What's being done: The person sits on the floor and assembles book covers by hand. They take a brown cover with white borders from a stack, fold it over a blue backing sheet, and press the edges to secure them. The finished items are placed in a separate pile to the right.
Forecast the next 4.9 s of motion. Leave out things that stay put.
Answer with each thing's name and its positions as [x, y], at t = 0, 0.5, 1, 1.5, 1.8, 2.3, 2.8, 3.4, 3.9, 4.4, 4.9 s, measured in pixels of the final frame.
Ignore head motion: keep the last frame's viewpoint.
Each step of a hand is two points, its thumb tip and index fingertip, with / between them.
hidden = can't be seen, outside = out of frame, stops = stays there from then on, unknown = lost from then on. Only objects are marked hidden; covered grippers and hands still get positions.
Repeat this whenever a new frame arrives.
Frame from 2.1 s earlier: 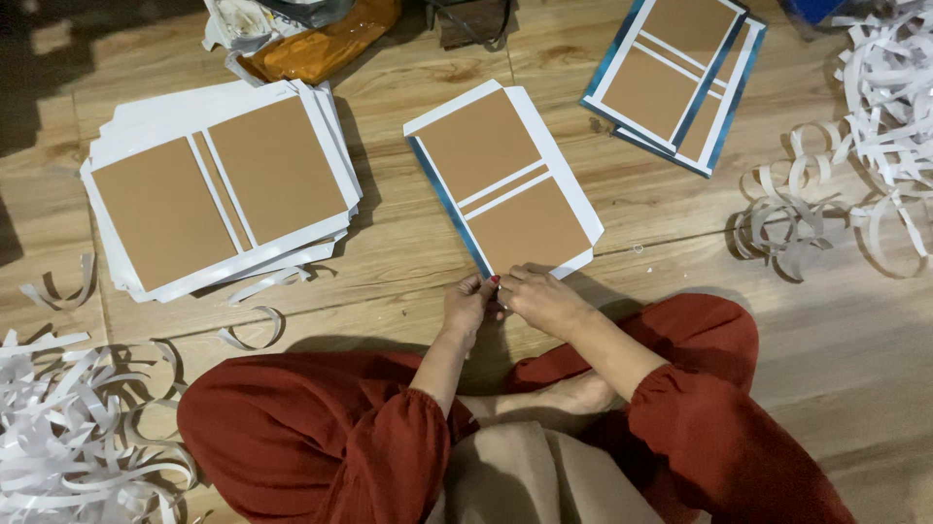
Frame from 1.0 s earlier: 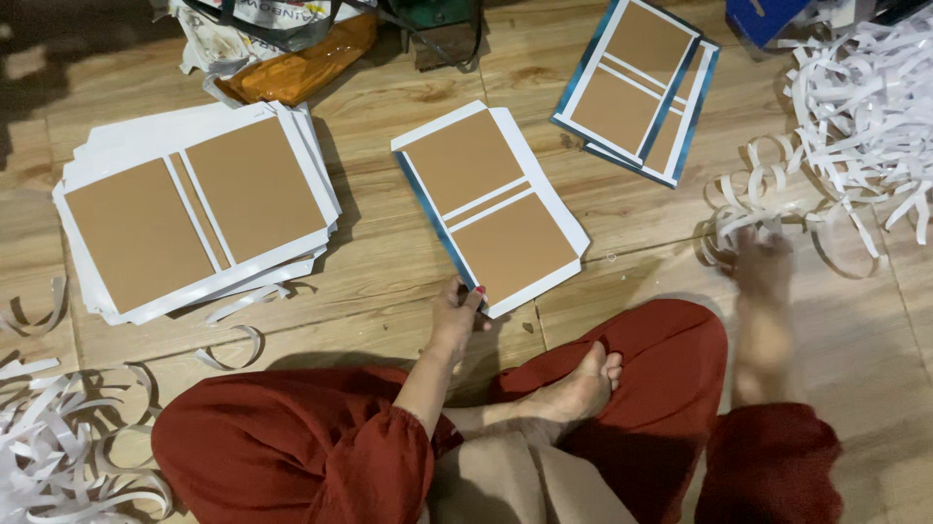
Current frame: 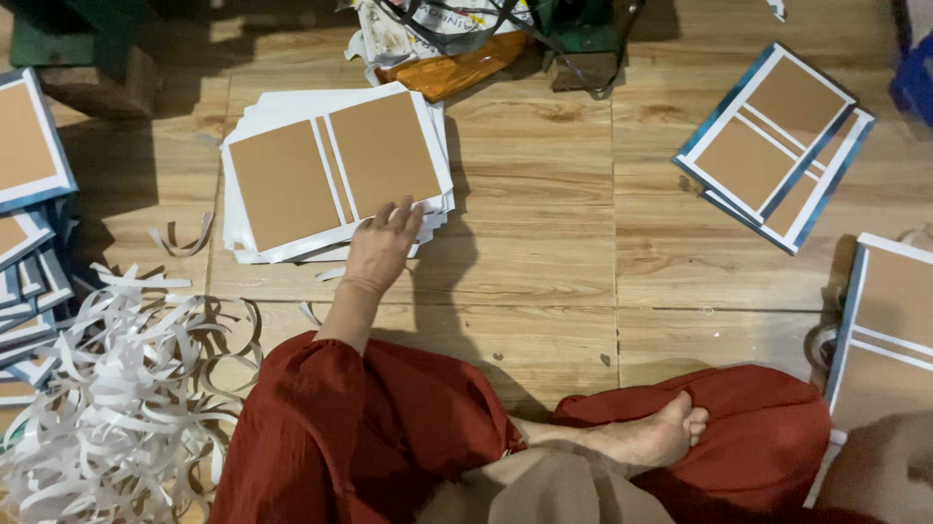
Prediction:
brown book cover with white flaps and blue backing: hidden hidden [548, 221] [497, 251] [520, 224] [571, 222] [572, 226] [571, 226] [570, 227] [570, 226] [558, 231]
brown book cover with unfolded white flaps: [332, 170] [329, 166] [444, 219] [439, 209] [303, 176] [292, 176] stops
white tape backing strip: hidden hidden hidden hidden hidden hidden hidden hidden [595, 278] [900, 344] [900, 344]
left hand: [423, 229]/[424, 211] [390, 232]/[382, 218] [537, 266]/[536, 262] [449, 284]/[451, 208] [340, 239]/[320, 184] [474, 278]/[505, 247] [464, 286]/[502, 255] [468, 285]/[502, 255] [470, 284]/[502, 255] [486, 294]/[500, 256] [529, 290]/[535, 252]
right hand: [911, 351]/[918, 348] [676, 265]/[675, 261] [602, 231]/[577, 247] [569, 239]/[576, 228] [634, 226]/[641, 214] [534, 289]/[533, 287] [503, 291]/[501, 295] [502, 295]/[501, 294] [630, 273]/[631, 256] [717, 244]/[721, 246] [631, 250]/[644, 247]

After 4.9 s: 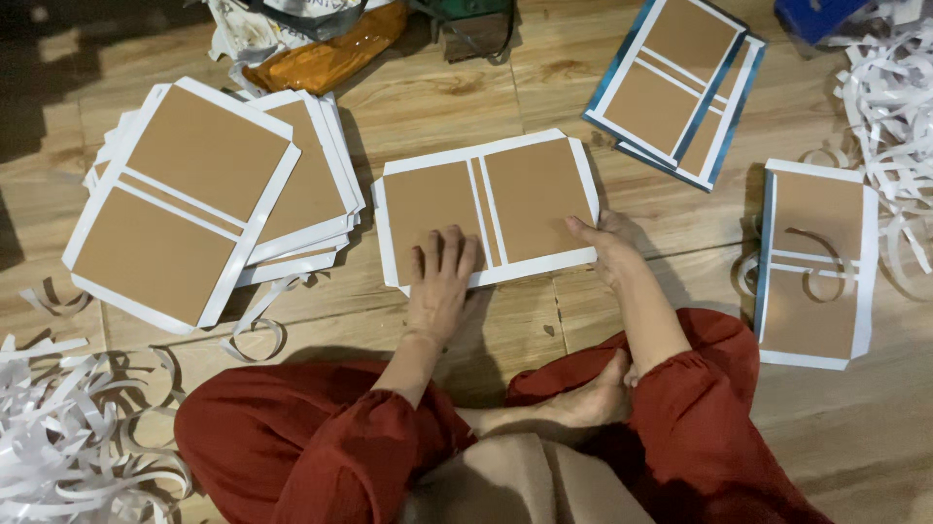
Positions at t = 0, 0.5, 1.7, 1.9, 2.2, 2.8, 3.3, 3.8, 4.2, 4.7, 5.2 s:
brown book cover with white flaps and blue backing: [485, 211] [486, 213] [482, 200] [481, 201] [483, 201] [481, 199] [501, 239] [500, 191] [515, 210] [499, 185] [499, 185]
left hand: [466, 277]/[465, 237] [472, 270]/[469, 241] [505, 318]/[476, 253] [470, 299]/[430, 243] [488, 314]/[433, 246] [478, 322]/[422, 267] [462, 290]/[436, 249] [455, 311]/[442, 279] [420, 283]/[418, 238] [450, 272]/[451, 227] [446, 276]/[447, 229]
right hand: [561, 218]/[575, 211] [514, 274]/[516, 250] [502, 299]/[515, 241] [524, 273]/[549, 223] [497, 281]/[527, 234] [541, 271]/[590, 247] [541, 269]/[554, 270] [552, 184]/[548, 169] [496, 179]/[493, 176] [485, 286]/[491, 285] [483, 279]/[486, 280]

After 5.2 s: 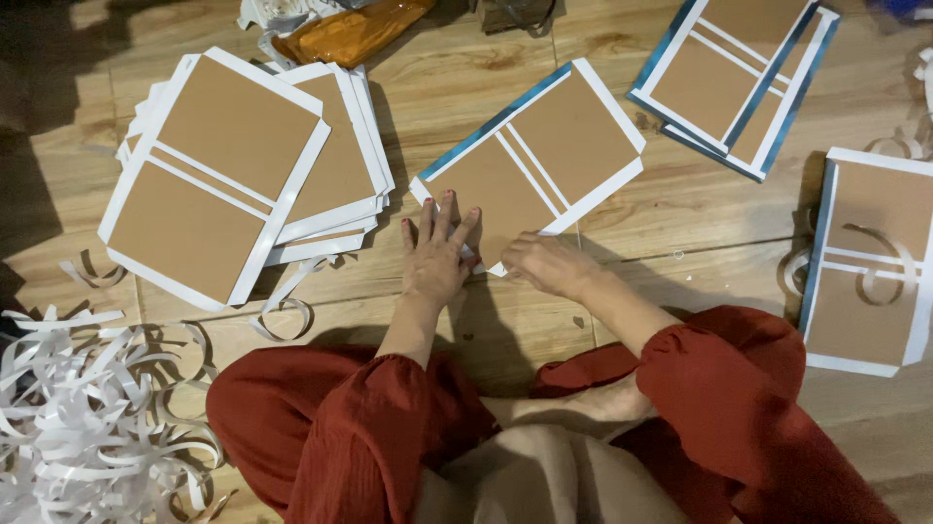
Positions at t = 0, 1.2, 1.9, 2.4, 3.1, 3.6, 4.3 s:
brown book cover with white flaps and blue backing: [532, 169] [523, 201] [519, 204] [506, 214] [504, 204] [504, 198] [500, 194]
left hand: [472, 262]/[475, 213] [489, 286]/[480, 225] [519, 307]/[502, 244] [483, 258]/[495, 230] [499, 259]/[490, 233] [531, 313]/[521, 251] [481, 300]/[432, 258]
right hand: [511, 266]/[513, 267] [603, 231]/[620, 229] [607, 203]/[625, 214] [589, 230]/[639, 194] [527, 248]/[529, 231] [521, 279]/[522, 238] [552, 260]/[599, 216]

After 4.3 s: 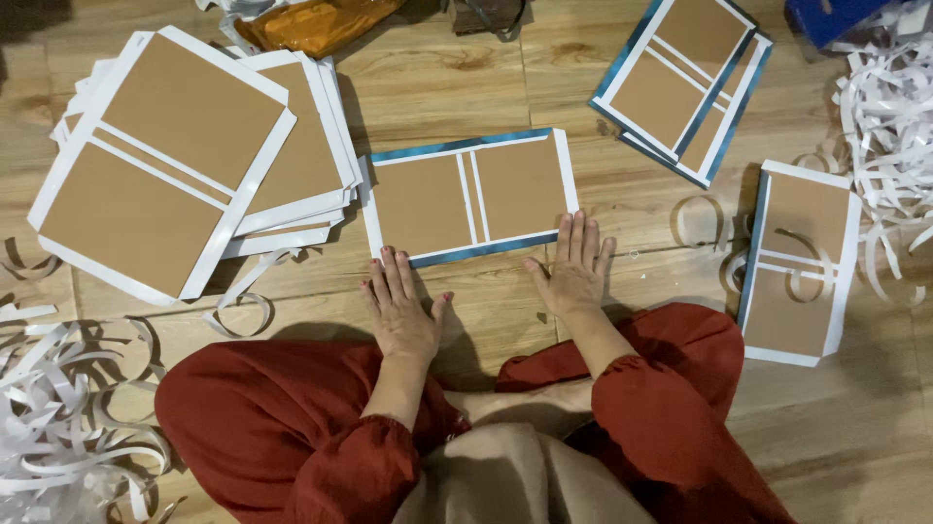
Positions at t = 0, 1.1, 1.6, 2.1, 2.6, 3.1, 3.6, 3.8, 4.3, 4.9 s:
brown book cover with white flaps and blue backing: [471, 196] [484, 209] [482, 223] [469, 246] [455, 170] [457, 173] stops
short white tape backing strip: hidden hidden hidden hidden hidden hidden hidden hidden [584, 228] [727, 183]
left hand: [451, 301]/[403, 259] [468, 226]/[459, 173] [471, 236]/[447, 169] [445, 226]/[422, 210] [429, 241]/[402, 191] [427, 258]/[429, 218] [429, 261]/[431, 219] [430, 260]/[430, 220] [432, 261]/[432, 220] [454, 266]/[435, 223]
right hand: [520, 262]/[565, 221] [480, 195]/[483, 147] [532, 206]/[567, 165] [508, 262]/[544, 190] [495, 263]/[491, 246] [450, 288]/[453, 285] [452, 288]/[457, 287] [448, 285]/[450, 285] [608, 220]/[612, 213] [524, 233]/[544, 234]

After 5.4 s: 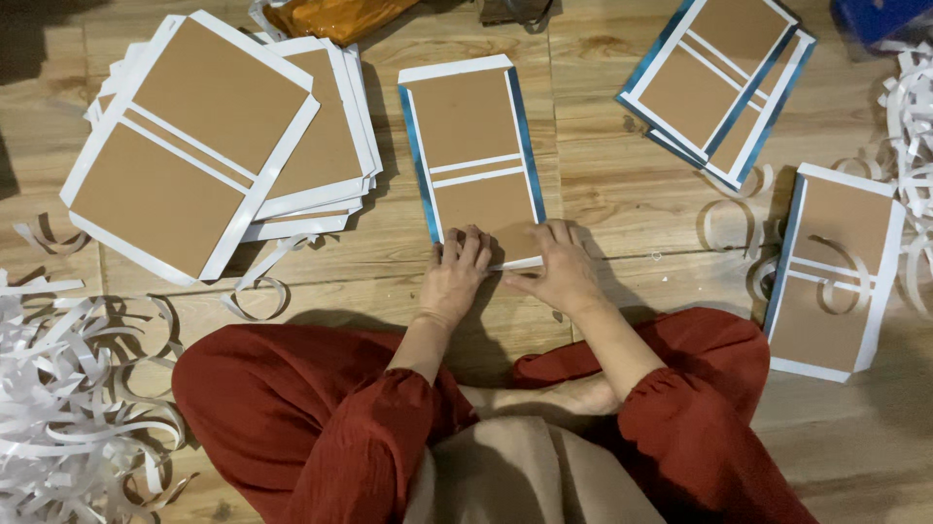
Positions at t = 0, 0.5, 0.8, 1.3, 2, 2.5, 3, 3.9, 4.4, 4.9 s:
brown book cover with white flaps and blue backing: [474, 169] [469, 161] [471, 164] [475, 161] [473, 162] [542, 150] [526, 199] [471, 164] [483, 173] [484, 172]
left hand: [483, 267]/[484, 236] [484, 263]/[478, 241] [479, 252]/[483, 225] [510, 309]/[489, 251] [475, 267]/[429, 236] [490, 232]/[483, 225] [420, 171]/[433, 144] [444, 256]/[443, 209] [444, 255]/[451, 208] [445, 255]/[451, 206]
right hand: [514, 276]/[531, 229] [519, 240]/[525, 228] [481, 284]/[494, 234] [497, 317]/[512, 249] [506, 292]/[546, 238] [557, 230]/[570, 224] [638, 229]/[643, 224] [472, 286]/[471, 281] [465, 293]/[468, 288] [462, 282]/[462, 279]

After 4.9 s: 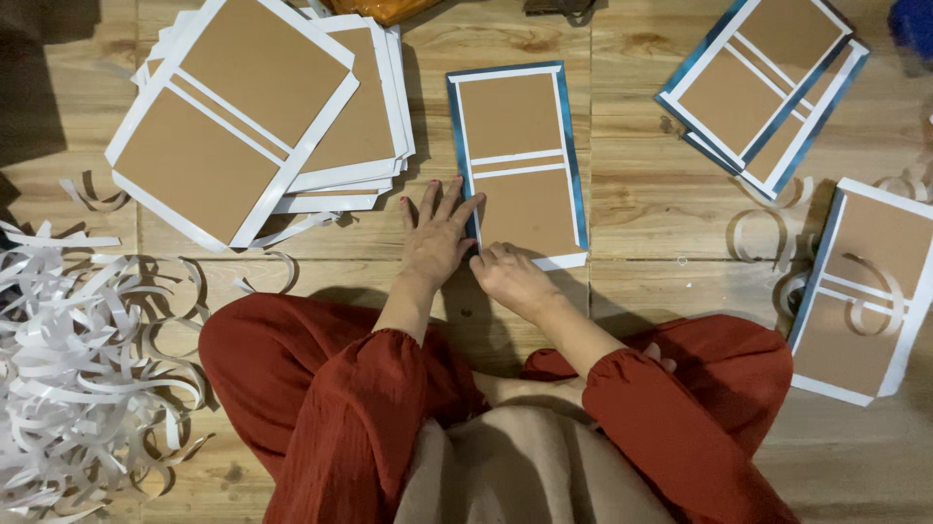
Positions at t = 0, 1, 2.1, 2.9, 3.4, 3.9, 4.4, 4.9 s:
brown book cover with white flaps and blue backing: [516, 164] [514, 168] [507, 168] [502, 156] [504, 150] [502, 154] [502, 154] [517, 143]
short white tape backing strip: hidden [793, 211] [901, 180] stops
left hand: [470, 244]/[480, 197] [469, 243]/[480, 200] [498, 254]/[501, 219] [522, 267]/[516, 221] [524, 312]/[509, 246] [512, 312]/[476, 252] [519, 326]/[483, 248] [378, 192]/[324, 168]
right hand: [484, 273]/[484, 270] [758, 212]/[774, 209] [559, 257]/[565, 223] [535, 247]/[547, 238] [512, 297]/[547, 244] [532, 272]/[564, 240] [550, 217]/[567, 214] [580, 209]/[592, 193]

